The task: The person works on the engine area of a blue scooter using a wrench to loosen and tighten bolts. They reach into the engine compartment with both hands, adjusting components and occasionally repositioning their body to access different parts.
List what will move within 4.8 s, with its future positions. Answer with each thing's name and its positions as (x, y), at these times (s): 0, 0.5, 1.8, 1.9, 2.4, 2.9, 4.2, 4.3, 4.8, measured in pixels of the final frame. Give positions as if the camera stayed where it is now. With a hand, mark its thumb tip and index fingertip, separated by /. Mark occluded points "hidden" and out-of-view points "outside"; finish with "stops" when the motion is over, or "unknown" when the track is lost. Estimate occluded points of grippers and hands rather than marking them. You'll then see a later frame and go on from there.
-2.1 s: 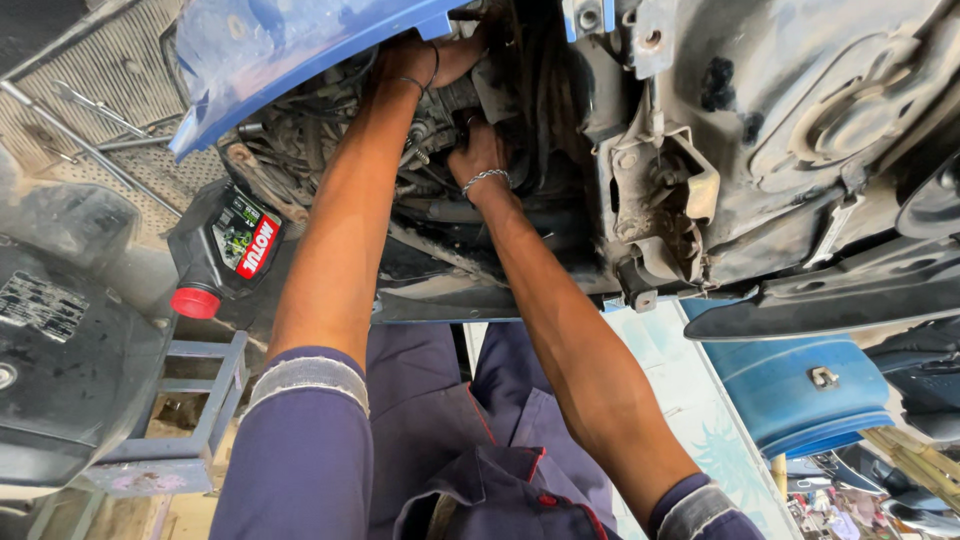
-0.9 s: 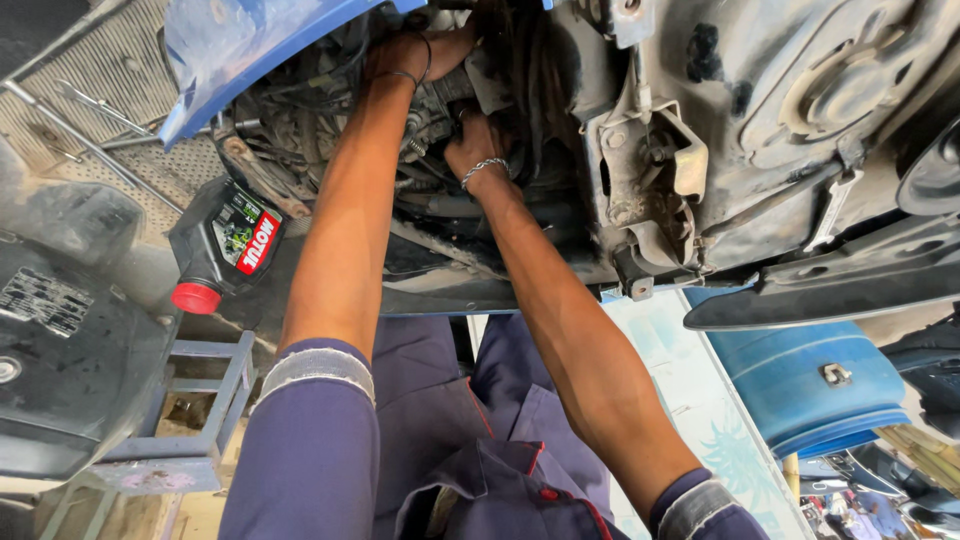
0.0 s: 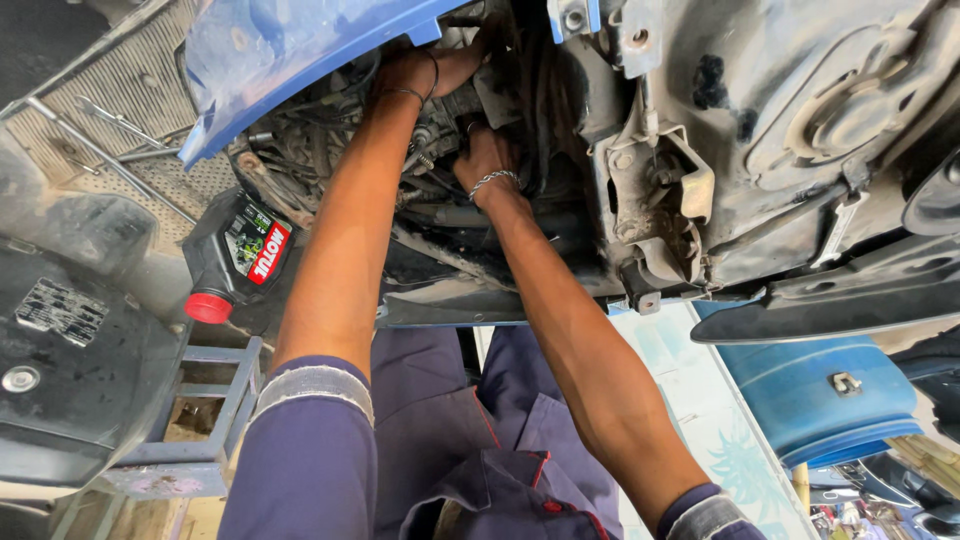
left hand: (511, 32)/(476, 22) (505, 22)/(476, 16) (501, 29)/(469, 30) (501, 30)/(468, 30) (501, 23)/(463, 28) (501, 28)/(462, 25) (499, 27)/(441, 26) (501, 23)/(453, 21) (501, 25)/(450, 19)

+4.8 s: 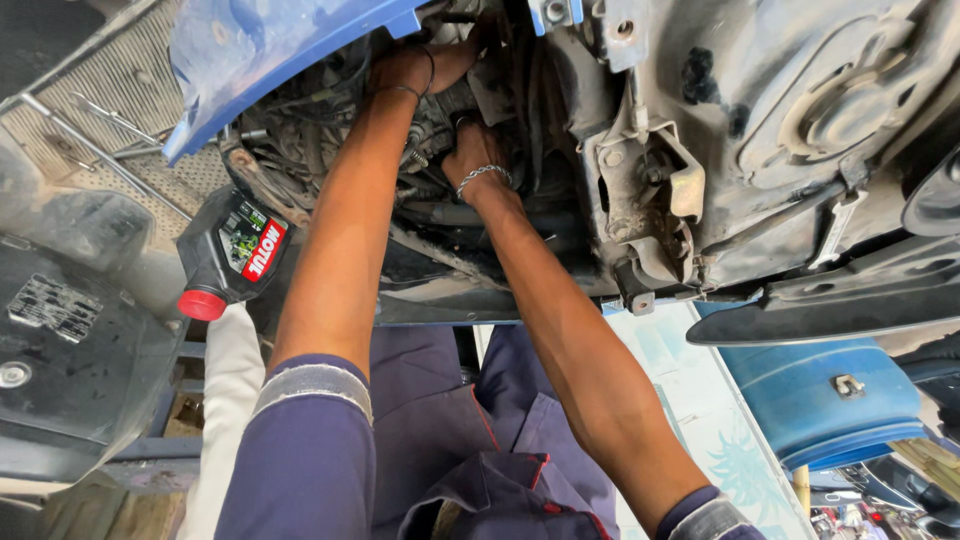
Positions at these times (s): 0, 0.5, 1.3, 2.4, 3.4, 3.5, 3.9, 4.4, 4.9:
left hand: (495, 21)/(446, 15) (492, 21)/(451, 13) (497, 24)/(464, 30) (503, 25)/(462, 21) (500, 33)/(468, 20) (495, 26)/(462, 18) (489, 29)/(454, 40) (493, 25)/(450, 18) (494, 21)/(448, 9)
right hand: (460, 150)/(459, 137) (456, 151)/(458, 132) (459, 146)/(461, 111) (463, 147)/(465, 117) (460, 141)/(460, 122) (462, 144)/(462, 120) (464, 145)/(462, 111) (461, 142)/(459, 114) (460, 145)/(461, 120)

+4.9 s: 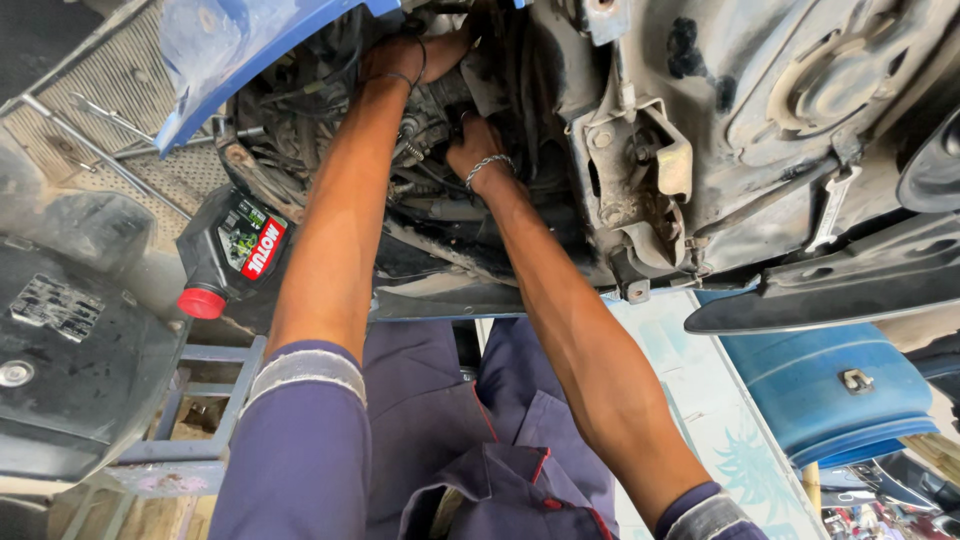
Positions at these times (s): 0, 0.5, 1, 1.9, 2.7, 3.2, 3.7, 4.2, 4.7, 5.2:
left hand: (487, 12)/(442, 2) (489, 18)/(441, 8) (486, 11)/(443, 14) (488, 14)/(446, 3) (487, 11)/(435, 19) (492, 10)/(445, 7) (484, 10)/(442, 6) (490, 10)/(452, 15) (492, 15)/outside (483, 10)/(441, 12)

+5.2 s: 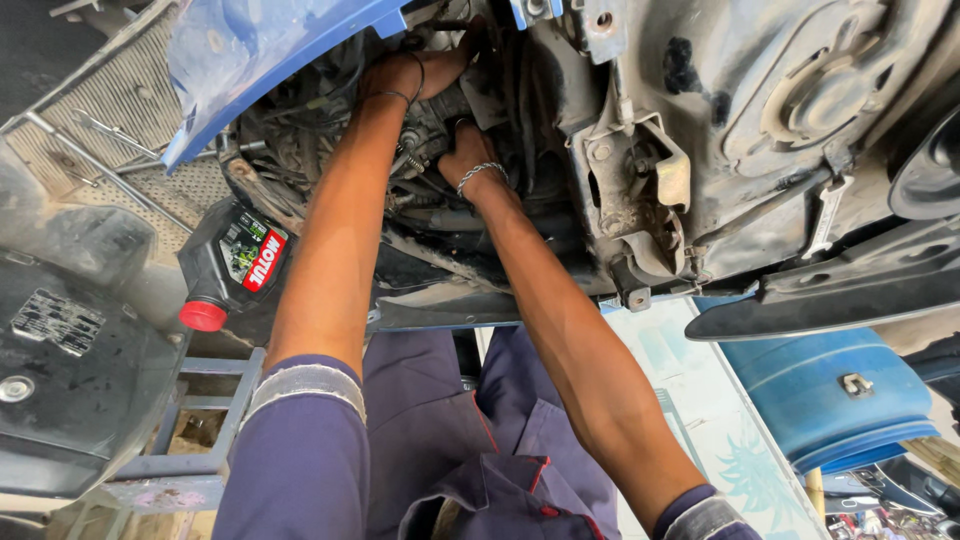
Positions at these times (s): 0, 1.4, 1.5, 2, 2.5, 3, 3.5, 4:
left hand: (481, 26)/(440, 28) (480, 22)/(441, 49) (479, 22)/(438, 49) (481, 26)/(440, 39) (485, 21)/(453, 50) (493, 17)/(462, 39) stops
right hand: (452, 156)/(453, 131) (446, 156)/(444, 131) (445, 156)/(444, 133) (442, 155)/(446, 133) (441, 153)/(446, 132) (432, 151)/(449, 133) (437, 149)/(453, 131) (437, 148)/(442, 114)

